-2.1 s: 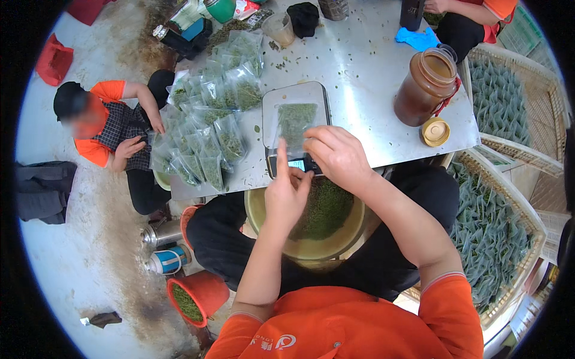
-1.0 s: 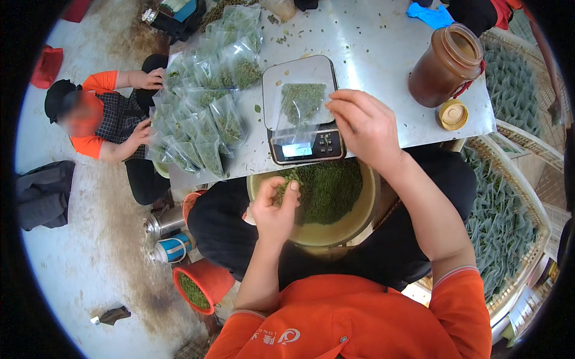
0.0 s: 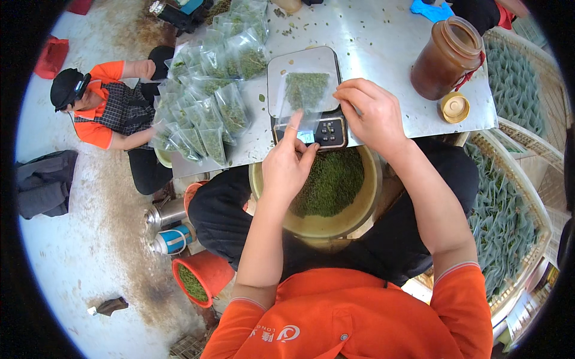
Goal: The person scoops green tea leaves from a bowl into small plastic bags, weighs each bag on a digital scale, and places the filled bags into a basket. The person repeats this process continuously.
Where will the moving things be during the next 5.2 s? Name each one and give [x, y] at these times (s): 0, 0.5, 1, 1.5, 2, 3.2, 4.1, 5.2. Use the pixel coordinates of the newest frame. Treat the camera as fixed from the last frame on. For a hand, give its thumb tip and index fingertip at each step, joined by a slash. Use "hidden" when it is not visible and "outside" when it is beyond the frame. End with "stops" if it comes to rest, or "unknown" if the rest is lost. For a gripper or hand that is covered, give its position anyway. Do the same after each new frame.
small clear bag of tea leaves: [305, 93] [305, 93] [305, 93] [305, 93] [301, 101] [297, 137] [537, 201] hidden
small clear bag of tea leaves: [212, 144] [212, 144] [212, 144] [212, 144] [212, 144] [205, 136] [300, 90] [300, 90]
pinch of green tea leaves: [301, 182] [298, 173] [296, 164] hidden hidden hidden hidden hidden
left hand: [309, 147]/[296, 120] [310, 144]/[296, 128] [308, 161]/[299, 156] [302, 171]/[297, 154] [303, 138]/[300, 110] [183, 136]/[186, 126] [254, 144]/[255, 136] [294, 177]/[292, 173]
right hand: [345, 102]/[342, 97] [345, 103]/[342, 99] [345, 103]/[342, 102] [345, 103]/[342, 101] [320, 131]/[318, 124] [315, 158]/[311, 154] [540, 208]/[539, 207] [532, 210]/[533, 204]

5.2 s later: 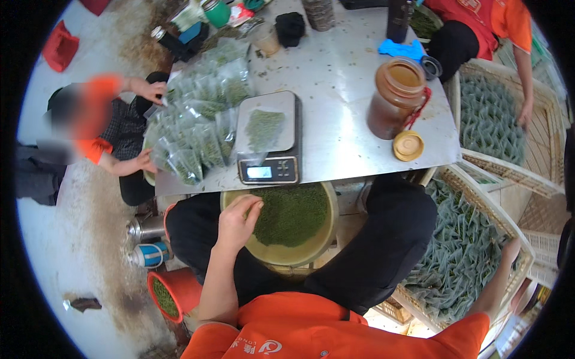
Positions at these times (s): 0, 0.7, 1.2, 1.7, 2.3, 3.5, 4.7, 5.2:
small clear bag of tea leaves: [264, 131] [264, 131] [264, 131] [264, 131] [267, 128] [239, 153] [471, 290] [454, 321]
left hand: [259, 205]/[257, 201] [248, 187]/[246, 179] [257, 163]/[258, 160] [258, 203]/[256, 196] [259, 160]/[255, 154] [230, 179]/[247, 160] [235, 195]/[233, 183] [243, 209]/[244, 198]
right hand: [513, 240]/[514, 234] [507, 239]/[508, 236] [477, 224]/[480, 214] [309, 125]/[304, 119] [306, 125]/[302, 119] [254, 170]/[252, 145] [469, 303]/[472, 294] [458, 326]/[457, 322]

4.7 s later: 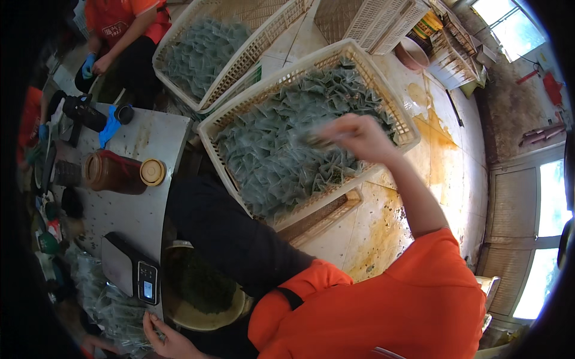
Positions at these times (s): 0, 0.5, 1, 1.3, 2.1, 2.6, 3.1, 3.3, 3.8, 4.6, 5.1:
small clear bag of tea leaves: [312, 140] [381, 146] hidden hidden hidden hidden hidden hidden hidden hidden hidden
cream plastic basket of filled tea bags: [301, 136] [301, 136] [301, 136] [301, 136] [300, 134] [305, 124] [307, 128] stops
left hand: [153, 317]/[146, 314] [160, 318]/[154, 313] [173, 317]/[169, 314] [179, 324]/[175, 322] [200, 330]/[198, 330] [213, 329]/[210, 328] [191, 350]/[185, 349] [183, 352]/[180, 353] [197, 349]/[196, 350] [203, 345]/[199, 342] outside
right hand: [335, 140]/[323, 136] [390, 141]/[386, 141] [379, 149]/[376, 148] [368, 155]/[366, 154] [314, 200]/[322, 191] [305, 187]/[309, 179] [254, 201]/[254, 181] [241, 194]/[243, 172] [260, 190]/[256, 177] [288, 211]/[276, 185] [342, 331]/[341, 316]

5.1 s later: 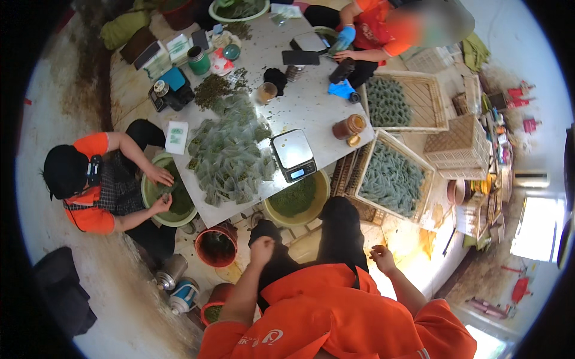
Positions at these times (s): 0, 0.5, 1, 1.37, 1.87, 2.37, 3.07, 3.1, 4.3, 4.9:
cream plastic basket of filled tea bags: [392, 178] [392, 178] [392, 178] [392, 178] [392, 178] [392, 178] [392, 178] [392, 178] [394, 185] [444, 200]
left hand: [273, 241]/[271, 240] [219, 254]/[220, 257] [332, 241]/[328, 241] [362, 247]/[357, 248] [401, 223]/[398, 224] [397, 239]/[393, 240] [394, 241]/[391, 242] [394, 240]/[391, 241] [353, 165]/[343, 160] [411, 198]/[406, 199]
right hand: [372, 253]/[372, 249] [356, 286]/[356, 284] [365, 316]/[363, 315] [378, 322]/[375, 322] [414, 294]/[412, 294] [435, 283]/[433, 283] [435, 273]/[432, 273] [435, 272]/[433, 272] [423, 198]/[417, 204] [468, 211]/[466, 218]

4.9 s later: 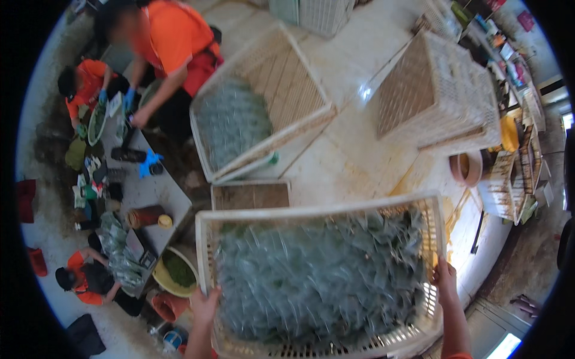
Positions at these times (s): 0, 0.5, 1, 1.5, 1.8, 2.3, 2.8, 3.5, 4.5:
cream plastic basket of filled tea bags: [319, 278] [361, 240] [413, 141] [390, 11] outside outside outside outside outside
left hand: [217, 287]/[214, 288] [191, 242]/[187, 246] [186, 149]/[183, 159] [242, 9]/[238, 17] outside outside outside outside outside
right hand: [441, 256]/[437, 270] [498, 251]/[489, 259] [531, 184]/[522, 190] [511, 76]/[507, 88] [484, 20]/[485, 33] outside outside outside outside

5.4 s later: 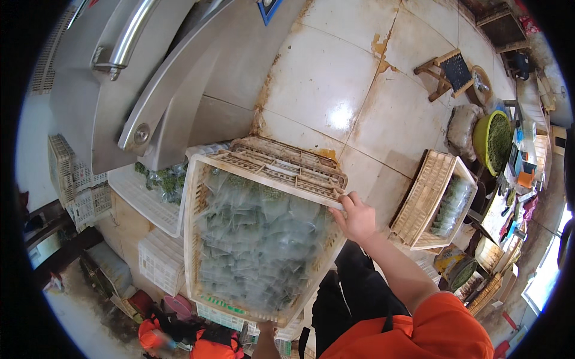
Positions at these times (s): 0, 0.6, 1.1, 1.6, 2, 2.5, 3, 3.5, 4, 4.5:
cream plastic basket of filled tea bags: [262, 241] [261, 248] [262, 242] [265, 236] [265, 243] [253, 303] [249, 296] [249, 296] [249, 296] hidden
empty beige plastic crate: hidden hidden hidden hidden hidden [356, 336] [356, 336] [356, 336] [357, 336] [339, 334]
left hand: [272, 315]/[267, 313] [270, 322]/[265, 321] [272, 321]/[271, 320] [271, 317]/[266, 317] [270, 313]/[262, 314] [330, 319]/[329, 316] [370, 317]/[372, 311] [376, 331]/[375, 329] [365, 345]/[373, 343] [351, 348]/[351, 343]
right hand: [332, 211]/[340, 202] [330, 214]/[341, 205] [335, 210]/[345, 201] [345, 209]/[354, 204] [363, 210]/[369, 203] [340, 257]/[328, 249] [313, 257]/[312, 251] [276, 280]/[275, 276] [285, 339]/[286, 337] [279, 350]/[279, 348]

